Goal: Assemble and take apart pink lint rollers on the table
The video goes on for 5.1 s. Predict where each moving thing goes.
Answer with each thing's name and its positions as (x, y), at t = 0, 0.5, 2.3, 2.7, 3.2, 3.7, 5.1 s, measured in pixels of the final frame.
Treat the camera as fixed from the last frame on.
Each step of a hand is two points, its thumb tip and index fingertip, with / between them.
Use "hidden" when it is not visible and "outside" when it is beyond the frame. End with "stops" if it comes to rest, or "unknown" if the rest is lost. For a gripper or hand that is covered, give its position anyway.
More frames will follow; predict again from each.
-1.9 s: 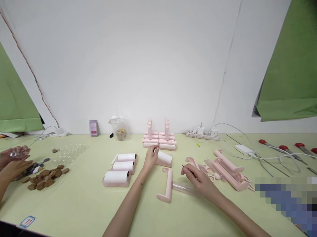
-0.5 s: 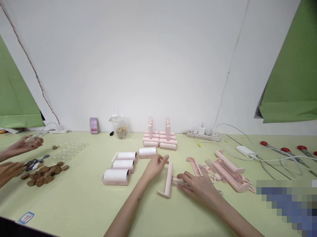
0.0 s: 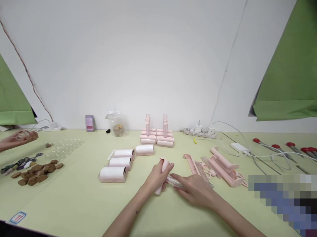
clear tube handle: (177, 184) (195, 174) hidden hidden hidden hidden hidden
white lint roll: hidden hidden (164, 170) (155, 163) (145, 171) (148, 175) (151, 180)
pink roller frame: (165, 143) (165, 143) (165, 164) (165, 162) (152, 169) (155, 175) (159, 181)
clear tube handle: (165, 130) (165, 130) (165, 154) (189, 159) (168, 163) (172, 175) (179, 186)
pink heart-shaped handle cap: hidden hidden (167, 144) (216, 156) (186, 159) (194, 174) hidden
translucent pink roller cover: hidden hidden (164, 176) (161, 169) stops
left hand: (171, 163)/(169, 168) (172, 159)/(176, 164) (165, 178)/(157, 157) (147, 153)/(158, 157) (153, 162)/(152, 164) (157, 169)/(160, 168) (161, 174)/(159, 172)
right hand: (179, 185)/(172, 178) (199, 175)/(193, 170) (162, 152)/(166, 154) (181, 163)/(175, 156) (191, 170)/(186, 160) (190, 166)/(198, 181) (204, 164)/(198, 157)

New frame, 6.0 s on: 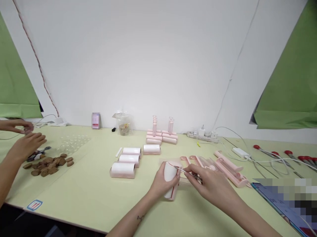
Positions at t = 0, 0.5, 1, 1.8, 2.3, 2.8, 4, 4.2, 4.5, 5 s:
small thin screwdriver: (190, 173) (191, 177) (178, 167) (180, 168) (179, 159) (182, 160) (179, 164) (180, 164) (185, 158) (186, 131)
white lint roll: (170, 175) (173, 177) (172, 176) (167, 168) (164, 158) (164, 160) (164, 161) (165, 162) (164, 160) (174, 150)
clear tube handle: (185, 180) hidden hidden (197, 208) stops
left hand: (180, 175)/(176, 169) (182, 178)/(178, 170) (181, 174)/(175, 171) (177, 170)/(166, 162) (169, 159)/(165, 152) (168, 163)/(166, 155) (168, 163)/(165, 155) (168, 163)/(165, 156) (168, 163)/(164, 155) (177, 154)/(174, 144)
right hand: (187, 173)/(188, 177) (190, 177)/(186, 177) (191, 180)/(178, 165) (187, 173)/(184, 176) (179, 158)/(181, 165) (183, 160)/(182, 165) (179, 163)/(181, 171) (179, 164)/(181, 171) (183, 159)/(184, 164) (181, 134)/(181, 135)

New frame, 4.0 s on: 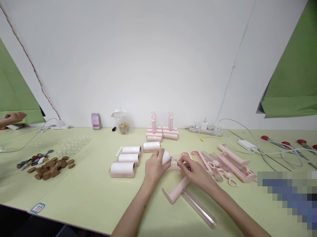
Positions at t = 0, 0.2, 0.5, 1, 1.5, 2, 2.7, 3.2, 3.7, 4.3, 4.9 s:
small thin screwdriver: (179, 162) (180, 161) (185, 155) (184, 127) (167, 137) (203, 132) (204, 155) (193, 156) (197, 153) hidden hidden
white lint roll: (164, 159) (165, 159) (164, 158) (174, 147) (167, 150) (174, 150) (173, 162) (153, 151) (149, 150) stops
pink roller frame: (178, 190) (178, 190) (178, 190) (178, 190) (178, 190) (178, 190) (178, 190) (178, 190) (173, 173) (169, 169) (178, 152)
clear tube handle: (199, 208) (199, 208) (199, 208) (199, 208) (199, 208) (199, 208) (199, 208) (199, 208) (190, 177) (185, 171) (213, 156)
translucent pink roller cover: (174, 164) (174, 164) (174, 164) (174, 164) (174, 164) (174, 164) (174, 168) (155, 157) (149, 155) stops
left hand: (168, 160)/(165, 152) (169, 161)/(165, 153) (168, 161)/(165, 153) (176, 151)/(174, 141) (174, 151)/(168, 143) (178, 156)/(176, 141) (166, 156)/(169, 152) (158, 157)/(161, 148) (179, 168)/(177, 165) (177, 159)/(176, 168) (184, 143)/(181, 142)
right hand: (179, 161)/(181, 168) (179, 161)/(182, 169) (184, 156)/(185, 161) (179, 131)/(179, 131) (169, 143)/(173, 148) (216, 126)/(210, 126) (209, 143)/(203, 143) (194, 158)/(194, 165) (195, 159)/(193, 160) (183, 178)/(188, 179) (222, 155)/(220, 156)

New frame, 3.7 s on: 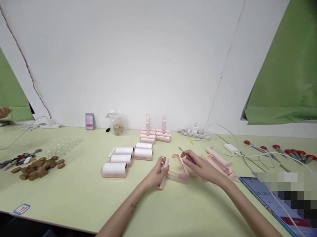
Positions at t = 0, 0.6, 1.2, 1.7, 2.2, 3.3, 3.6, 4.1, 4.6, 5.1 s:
small thin screwdriver: (186, 155) hidden hidden (199, 147) hidden hidden hidden (187, 153) (187, 155) (188, 156)
pink roller frame: (163, 173) (160, 169) (170, 154) (188, 160) hidden hidden hidden hidden hidden hidden
clear tube handle: (178, 177) (174, 171) (201, 158) hidden hidden hidden hidden hidden hidden hidden
white lint roll: hidden hidden hidden hidden hidden (167, 157) (153, 166) (146, 160) (148, 162) (149, 163)
pink roller frame with clear handle: (163, 138) (163, 138) (163, 138) (163, 138) (163, 138) (175, 151) (160, 166) (152, 158) (155, 161) (156, 162)
pink heart-shaped handle cap: hidden hidden hidden hidden hidden (210, 131) (194, 163) (178, 145) (180, 150) (185, 152)
left hand: (170, 168)/(168, 166) (168, 160)/(167, 169) (175, 146)/(174, 145) (186, 154)/(185, 152) unknown
right hand: (184, 160)/(182, 161) (173, 178)/(177, 179) (209, 158)/(208, 159) (197, 149)/(195, 151) (168, 138)/(168, 136) (186, 141)/(183, 140) (178, 169)/(173, 155) (188, 152)/(183, 157) stops

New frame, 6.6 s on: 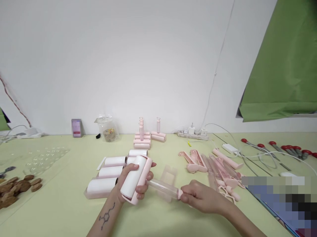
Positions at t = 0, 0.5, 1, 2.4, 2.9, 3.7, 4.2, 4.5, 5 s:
small thin screwdriver: (191, 170) (198, 161) (188, 177) (205, 152) (172, 175) (171, 178) (167, 178) (164, 178) hidden
white lint roll: (133, 177) (146, 187) (139, 179) (139, 180) (142, 182) (150, 175) (150, 177) (148, 177) (148, 175)
pink roller frame with clear handle: (143, 180) (154, 184) (148, 180) (140, 187) (141, 175) (152, 172) (152, 176) (149, 177) (148, 174)
pink heart-shaped handle cap: (182, 194) (190, 171) (188, 188) hidden hidden hidden hidden hidden hidden
left hand: (138, 166)/(152, 163) (147, 176)/(155, 161) (147, 169)/(156, 163) (143, 172)/(151, 162) (153, 182)/(146, 162) (155, 179)/(153, 162) (155, 182)/(154, 167) (153, 181)/(152, 167) (155, 175)/(150, 167)
right hand: (178, 197)/(194, 205) (193, 163)/(188, 168) (185, 169)/(196, 187) (203, 153)/(206, 155) (168, 175)/(161, 170) (169, 179)/(163, 172) (166, 181)/(160, 172) (166, 183)/(159, 171) (167, 178)/(153, 165)

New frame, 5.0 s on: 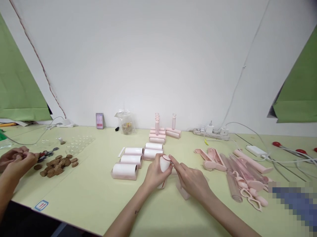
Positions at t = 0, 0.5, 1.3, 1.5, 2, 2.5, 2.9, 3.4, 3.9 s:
small thin screwdriver: hidden hidden (186, 151) (192, 158) (192, 175) (191, 174) (200, 170) (202, 168) (234, 169)
white lint roll: (164, 165) (162, 164) (167, 158) (162, 165) (168, 175) (168, 178) (170, 176) (173, 163) (197, 166)
pink roller frame with clear handle: (168, 161) (168, 160) (183, 156) stops
round pink end plug: hidden hidden (168, 147) (163, 152) (172, 162) (177, 166) (187, 168) (189, 187) hidden
left hand: (171, 166)/(167, 159) (170, 161)/(163, 157) (171, 151)/(164, 145) (162, 153)/(162, 150) (171, 161)/(174, 160) (178, 164)/(179, 165) (181, 165)/(180, 165) (178, 168)/(173, 153) (207, 170)/(196, 157)
right hand: (183, 170)/(169, 157) (177, 167)/(169, 155) (191, 156)/(189, 151) (191, 159)/(189, 162) (190, 174)/(185, 172) (191, 173)/(187, 174) (192, 167)/(190, 170) (198, 168)/(196, 167) (226, 166)/(223, 162)

